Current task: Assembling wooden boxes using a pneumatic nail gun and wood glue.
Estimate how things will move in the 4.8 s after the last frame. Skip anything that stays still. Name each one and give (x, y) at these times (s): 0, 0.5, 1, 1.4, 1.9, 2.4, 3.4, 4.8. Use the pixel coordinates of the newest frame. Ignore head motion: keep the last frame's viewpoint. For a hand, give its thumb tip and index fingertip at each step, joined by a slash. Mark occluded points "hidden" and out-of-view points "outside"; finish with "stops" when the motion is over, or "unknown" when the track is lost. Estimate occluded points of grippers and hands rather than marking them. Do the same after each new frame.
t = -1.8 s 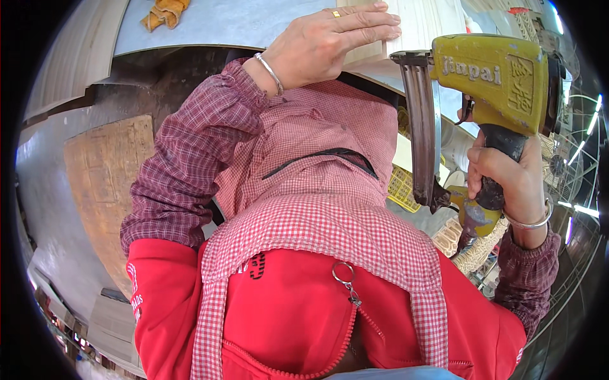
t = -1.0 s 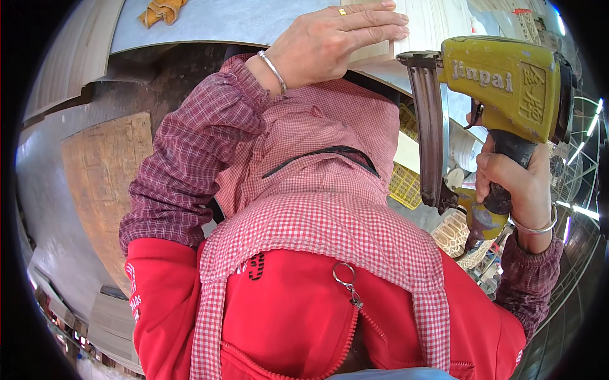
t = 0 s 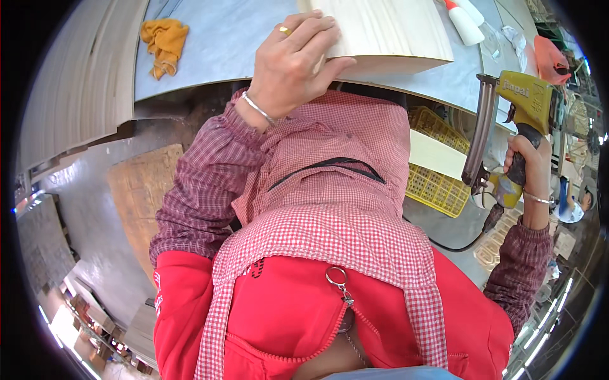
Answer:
yellow pneumatic nail gun: (516, 119) (531, 128) (516, 94) (563, 183) (563, 183) (563, 183) (512, 96) (507, 207)
long wooden box frame: (381, 28) outside outside outside outside outside outside outside
left hand: (339, 49)/(343, 27) (315, 89)/(324, 59) (301, 47)/(306, 37) (303, 42)/(305, 32) (297, 73)/(301, 73) (263, 77)/(274, 71) (368, 107)/(365, 90) (456, 198)/(465, 196)
right hand: (516, 138)/(514, 144) (508, 129)/(514, 122) (494, 96)/(512, 92) (457, 57)/(453, 51) (416, 100)/(425, 65) (412, 149)/(419, 124) (491, 101)/(504, 95) (485, 202)/(485, 202)

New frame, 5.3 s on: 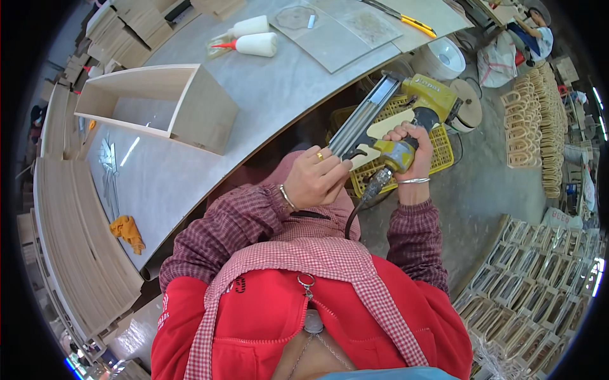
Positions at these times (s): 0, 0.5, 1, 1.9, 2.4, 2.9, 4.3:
yellow pneumatic nail gun: (414, 114) (428, 114) (428, 92) (369, 74) (424, 112) (441, 144) (442, 113)
long strip of nails: (383, 91) (390, 94) (368, 95) (336, 98) (332, 27) hidden (332, 17)
left hand: (345, 171)/(348, 165) (355, 136)/(361, 121) (353, 84)/(374, 89) (315, 83)/(344, 84) (337, 35)/(334, 36) (334, 22)/(328, 14) (400, 90)/(396, 88)
right hand: (409, 128)/(408, 129) (423, 130)/(422, 128) (393, 133)/(397, 125) (356, 113)/(369, 106) (413, 137)/(415, 139) (428, 166)/(430, 167) (434, 133)/(434, 130)

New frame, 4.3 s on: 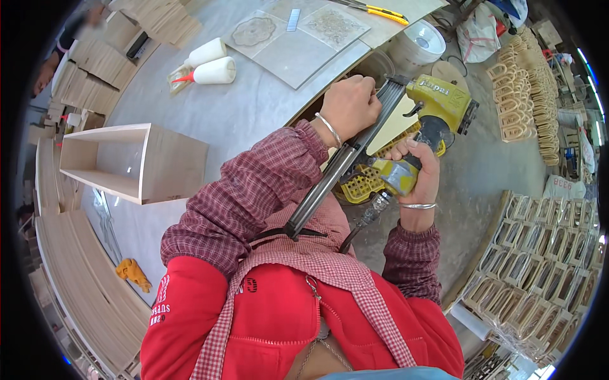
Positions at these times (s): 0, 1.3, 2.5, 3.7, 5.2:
yellow pneumatic nail gun: (419, 123) (415, 119) (329, 47) (302, 29) (274, 28)
long wooden box frame: (124, 163) (124, 163) (124, 163) (124, 163) (155, 180)
left hand: (371, 97)/(367, 95) (302, 158)/(310, 149) (252, 174)/(253, 163) (147, 238)/(140, 230) (227, 157)/(206, 157)
right hand: (412, 145)/(412, 141) (418, 149)/(417, 148) (368, 77)/(372, 64) (324, 44)/(334, 31) (323, 153)/(324, 142)

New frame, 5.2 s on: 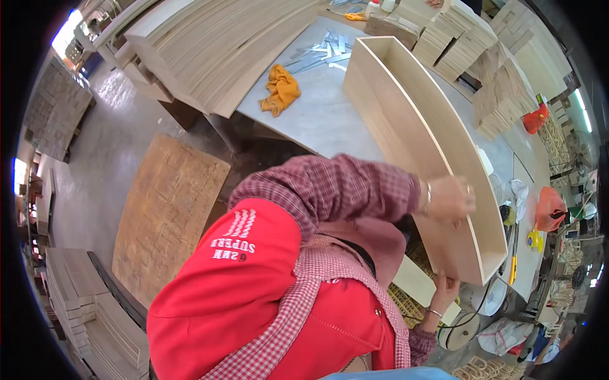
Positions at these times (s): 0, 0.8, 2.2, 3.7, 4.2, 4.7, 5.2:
long wooden box frame: (428, 152) (404, 154) (391, 150) (407, 120) (434, 140) (458, 167) (404, 146)
orange cloth: (280, 90) (280, 90) (280, 90) (359, 55) (444, 93) (467, 113) (467, 113)
pile of nail strips: (324, 53) (332, 44) (330, 49) (328, 43) stops
left hand: (460, 222)/(462, 209) (332, 60)/(327, 56) (328, 76)/(331, 66) (360, 52)/(356, 50) (444, 89)/(441, 85) (462, 113)/(456, 108) (420, 112)/(417, 106)
right hand: (442, 271)/(445, 269) (505, 245)/(507, 239) (443, 237)/(433, 213) (448, 190)/(451, 171) (502, 221)/(509, 210) (494, 225)/(497, 219) (480, 189)/(486, 185)

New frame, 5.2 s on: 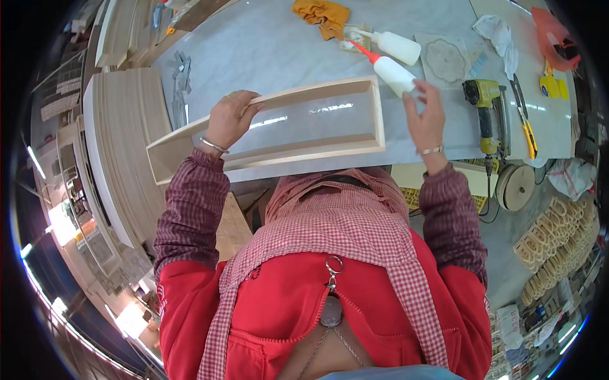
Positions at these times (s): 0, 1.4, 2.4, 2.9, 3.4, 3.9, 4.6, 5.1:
long wooden box frame: (285, 125) (228, 140) (228, 140) (228, 140) (228, 140) (228, 140) (228, 140) (221, 136)
white glue bottle with red nozzle: (394, 75) (220, 99) (195, 114) (180, 86) (204, 75) (203, 79) (186, 114) (185, 119)
left hand: (258, 104)/(254, 97) (201, 191)/(195, 185) (208, 196)/(205, 188) (248, 228)/(247, 224) (248, 222)/(247, 219) (252, 234)/(249, 231) (184, 175)/(179, 167) (178, 170)/(180, 166)
right hand: (403, 99)/(412, 86) (185, 112)/(203, 87) (164, 130)/(181, 108) (156, 113)/(169, 92) (176, 95)/(190, 79) (175, 99)/(190, 85) (156, 132)/(171, 113) (155, 138)/(168, 116)

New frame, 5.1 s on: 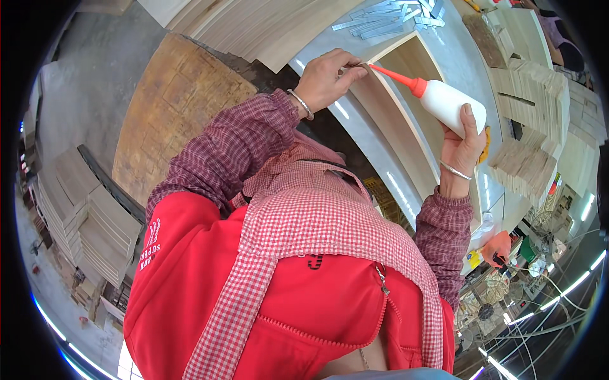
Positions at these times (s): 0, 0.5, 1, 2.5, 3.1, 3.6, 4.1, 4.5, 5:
long wooden box frame: (407, 119) (403, 118) (406, 124) (400, 121) (405, 108) (401, 111) (394, 109) stops
white glue bottle with red nozzle: (450, 106) (455, 103) (465, 102) (477, 171) (475, 189) (471, 208) (467, 218) (461, 218) (446, 225)
left hand: (361, 72)/(357, 67) (357, 74)/(353, 70) (349, 84)/(345, 76) (321, 61)/(320, 58) (301, 42)/(301, 40) (286, 36)/(287, 36) (276, 35)/(279, 34) stops
right hand: (467, 107)/(467, 101) (470, 105)/(471, 102) (479, 105)/(481, 103) (487, 176)/(489, 174) (482, 195)/(485, 194) (476, 213)/(477, 212) (472, 223)/(472, 223) (466, 224)/(467, 224) (451, 231)/(453, 231)

